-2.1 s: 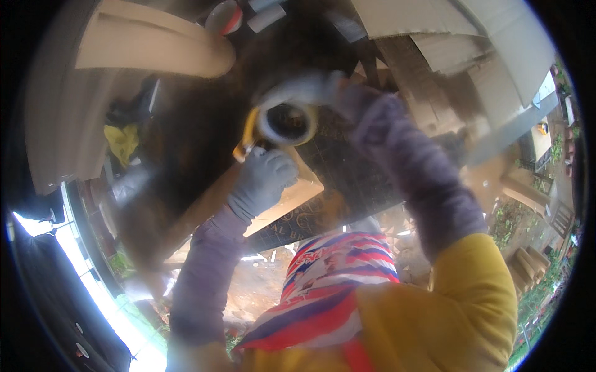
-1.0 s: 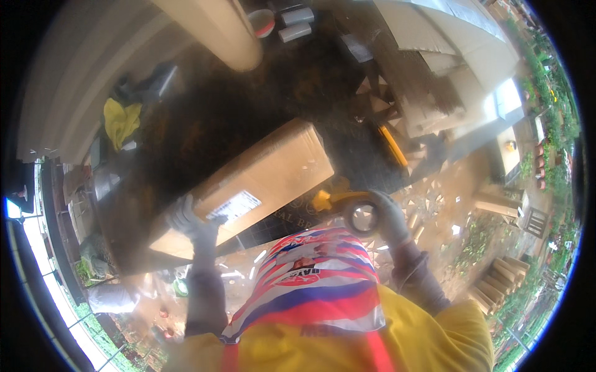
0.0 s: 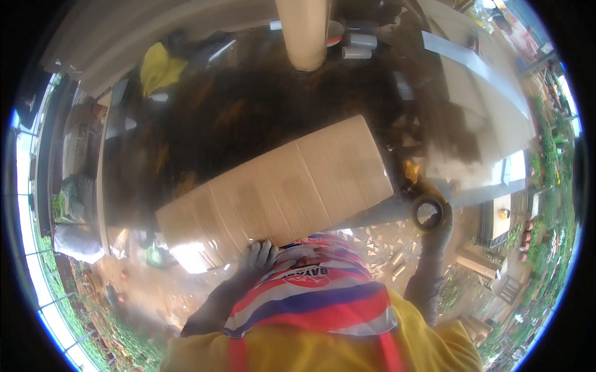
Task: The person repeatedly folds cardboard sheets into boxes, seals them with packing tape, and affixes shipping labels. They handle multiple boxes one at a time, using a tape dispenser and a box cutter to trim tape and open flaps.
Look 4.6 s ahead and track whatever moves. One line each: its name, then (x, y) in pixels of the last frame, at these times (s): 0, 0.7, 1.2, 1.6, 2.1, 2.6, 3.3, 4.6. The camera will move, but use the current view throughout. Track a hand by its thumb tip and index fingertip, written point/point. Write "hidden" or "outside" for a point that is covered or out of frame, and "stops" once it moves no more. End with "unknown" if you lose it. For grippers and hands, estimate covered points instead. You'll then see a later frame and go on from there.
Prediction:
labeled triangular cardboard box: (277, 193) (258, 165) (240, 135) (251, 177) (249, 181) (256, 180) (253, 177) (293, 262)
yellow tape dispenser: (424, 200) (420, 176) (408, 208) (396, 210) (340, 143) (328, 227) (376, 167) (376, 167)
left hand: (269, 259)/(273, 249) (261, 232)/(269, 217) (208, 149)/(191, 138) (304, 192)/(295, 161) (338, 176)/(334, 163) (335, 172)/(345, 149) (318, 179)/(313, 145) (271, 340)/(275, 338)
right hand: (441, 208)/(439, 199) (430, 185)/(432, 174) (419, 221)/(420, 212) (396, 218)/(410, 205) (349, 137)/(342, 123) (344, 218)/(344, 206) (307, 205)/(302, 202) (275, 179)/(268, 172)

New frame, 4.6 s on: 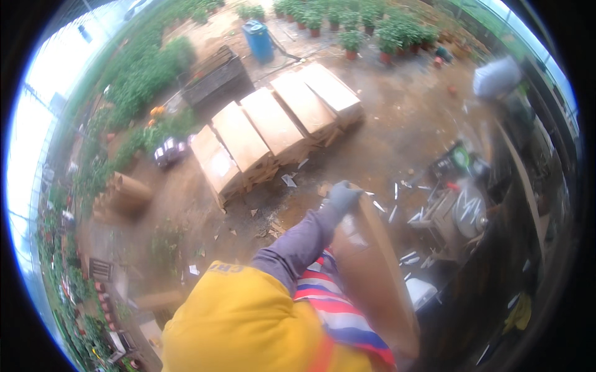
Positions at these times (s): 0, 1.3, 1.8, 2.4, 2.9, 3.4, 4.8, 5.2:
labeled triangular cardboard box: (372, 270) (330, 106) (331, 101) (331, 90) (331, 90) hidden hidden hidden
creased cardboard sheet: hidden hidden hidden (524, 164) (531, 213) (475, 284) (459, 292) (459, 292)
left hand: (361, 193)/(354, 191) (319, 73)/(309, 67) (323, 91)/(317, 85) (359, 139)/(362, 139) (458, 191)/(483, 175) (432, 255)/(438, 270) outside unknown
right hand: (423, 326)/(429, 325) (354, 115)/(361, 123) (358, 118)/(371, 122) (458, 231)/(453, 224) (506, 238)/(505, 241) (395, 360)/(395, 363) outside outside

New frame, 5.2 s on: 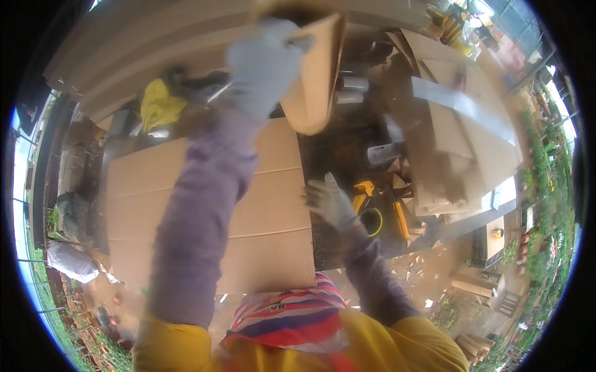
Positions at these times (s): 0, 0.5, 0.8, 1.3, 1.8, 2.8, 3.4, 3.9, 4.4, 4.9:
creased cardboard sheet: (219, 209) (219, 209) (219, 209) (219, 209) (219, 209) (205, 220) (201, 227) (198, 229) (203, 231) (244, 207)
cardboard tube with plant: (309, 70) (242, 208) (248, 214) (246, 210) (246, 211) (241, 244) stops
yellow box cutter: (400, 219) (400, 219) (400, 219) (400, 219) (396, 223) (164, 189) (174, 170) (171, 159) (197, 249) (306, 351)
left hand: (294, 46)/(282, 44) (175, 228)/(179, 225) (190, 240)/(186, 233) (178, 233)/(184, 227) (171, 241)/(175, 233) (182, 153)/(177, 137) (181, 160)/(181, 149) (179, 155)/(178, 153) (181, 148)/(180, 142) (169, 148)/(168, 136)
right hand: (336, 174)/(318, 178) (326, 184)/(312, 184) (312, 231)/(316, 219) (369, 226)/(379, 215) (395, 235)/(400, 231) (172, 207)/(176, 183) (185, 175)/(186, 158) (182, 164)/(185, 152) (194, 263)/(199, 244) (286, 368)/(298, 357)

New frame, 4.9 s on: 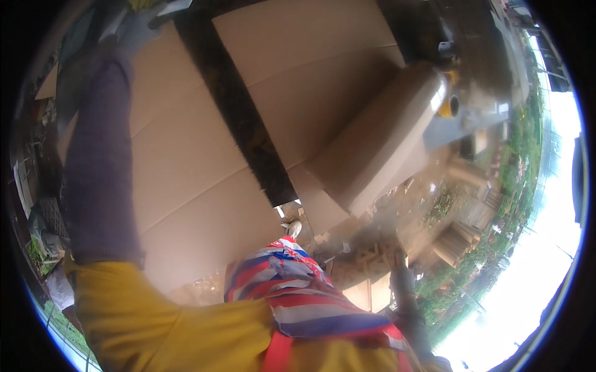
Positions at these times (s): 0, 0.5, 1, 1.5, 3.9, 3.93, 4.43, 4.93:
yellow tape dispenser: (449, 98) (449, 98) (449, 98) (449, 98) (458, 118) (459, 113) (458, 98) (458, 98)
creased cardboard sheet: (312, 98) (312, 98) (315, 87) (311, 57) (311, 61) (311, 64) (311, 59) (316, 62)
flat cardboard offcut: (177, 167) (152, 173) stops
cardboard tube with plant: (382, 139) (382, 139) (382, 139) (373, 97) (371, 93) (370, 93) (342, 98) (355, 105)
yellow box cutter: (395, 244) (442, 148) (449, 76) (460, 116) stops
left hand: (186, 27)/(183, 9) (367, 254)/(380, 244) (393, 174)/(400, 154) (419, 133)/(409, 130) (418, 109)/(396, 75) (416, 109)/(396, 75) (410, 116)/(395, 87) (410, 123)/(396, 85)
right hand: (393, 268)/(400, 251) (438, 154)/(450, 145) (441, 75)/(443, 63) (416, 82)/(410, 63) (447, 128)/(445, 116) (446, 126)/(447, 114) (377, 68)/(368, 68) (440, 28)/(441, 30)

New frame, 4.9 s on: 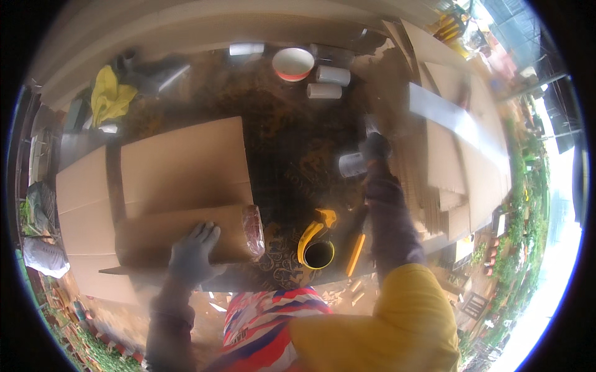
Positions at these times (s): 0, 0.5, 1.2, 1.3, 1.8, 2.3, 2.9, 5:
yellow tape dispenser: (317, 242) (317, 242) (317, 242) (317, 242) (317, 242) (326, 238) (246, 290) (230, 275)
creased cardboard sheet: (186, 191) (179, 192) (168, 239) (170, 240) (177, 234) (177, 235) (180, 244) (192, 240)
cardboard tube with plant: (191, 237) (190, 232) (168, 240) (164, 242) (165, 239) hidden hidden hidden
small white paper slip: (372, 126) (220, 149) hidden hidden hidden hidden hidden hidden
left hand: (221, 266)/(214, 229) (227, 265)/(221, 229) (227, 258)/(219, 236) (223, 253)/(207, 234) (232, 247)/(224, 215) (230, 239)/(220, 208) (248, 236)/(232, 211) (179, 248)/(171, 242)
right hand: (361, 134)/(365, 135) (250, 162)/(254, 163) (246, 245)/(233, 212) (248, 246)/(239, 213) (259, 233)/(267, 206) (317, 242)/(330, 225) (239, 256)/(246, 241) (225, 244)/(234, 236)

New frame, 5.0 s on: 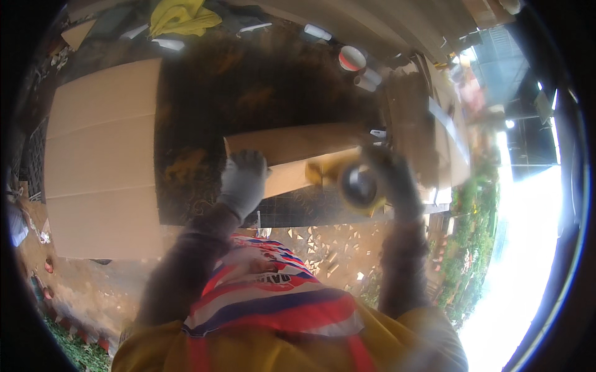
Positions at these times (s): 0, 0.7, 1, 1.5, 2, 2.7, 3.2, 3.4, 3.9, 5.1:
yellow tape dispenser: (346, 181) (309, 215) (390, 136) (361, 134) stops
creased cardboard sheet: (298, 158) (307, 158) (278, 171) (271, 169) (277, 167) (258, 174) stops
white shipping label: (377, 136) (377, 136) (377, 136) (377, 136) (382, 131) (368, 130) (368, 134) (369, 134) (332, 145) (301, 140)
left hand: (269, 170)/(260, 164) (273, 180)/(268, 175) (206, 187)/(212, 166) (219, 198)/(232, 152) (305, 148)/(298, 144) (336, 168)/(328, 163) (342, 167)/(336, 168) (342, 168)/(337, 169) (346, 174)/(345, 172) (305, 168)/(296, 156)
right hand: (353, 154)/(350, 153) (313, 201)/(316, 196) (386, 154)/(392, 141) (369, 141)/(371, 143) (380, 138)/(379, 135) (368, 155)/(366, 150) (368, 160)/(366, 154) (370, 162)/(368, 156) (353, 179)/(357, 168) (332, 133)/(329, 142)

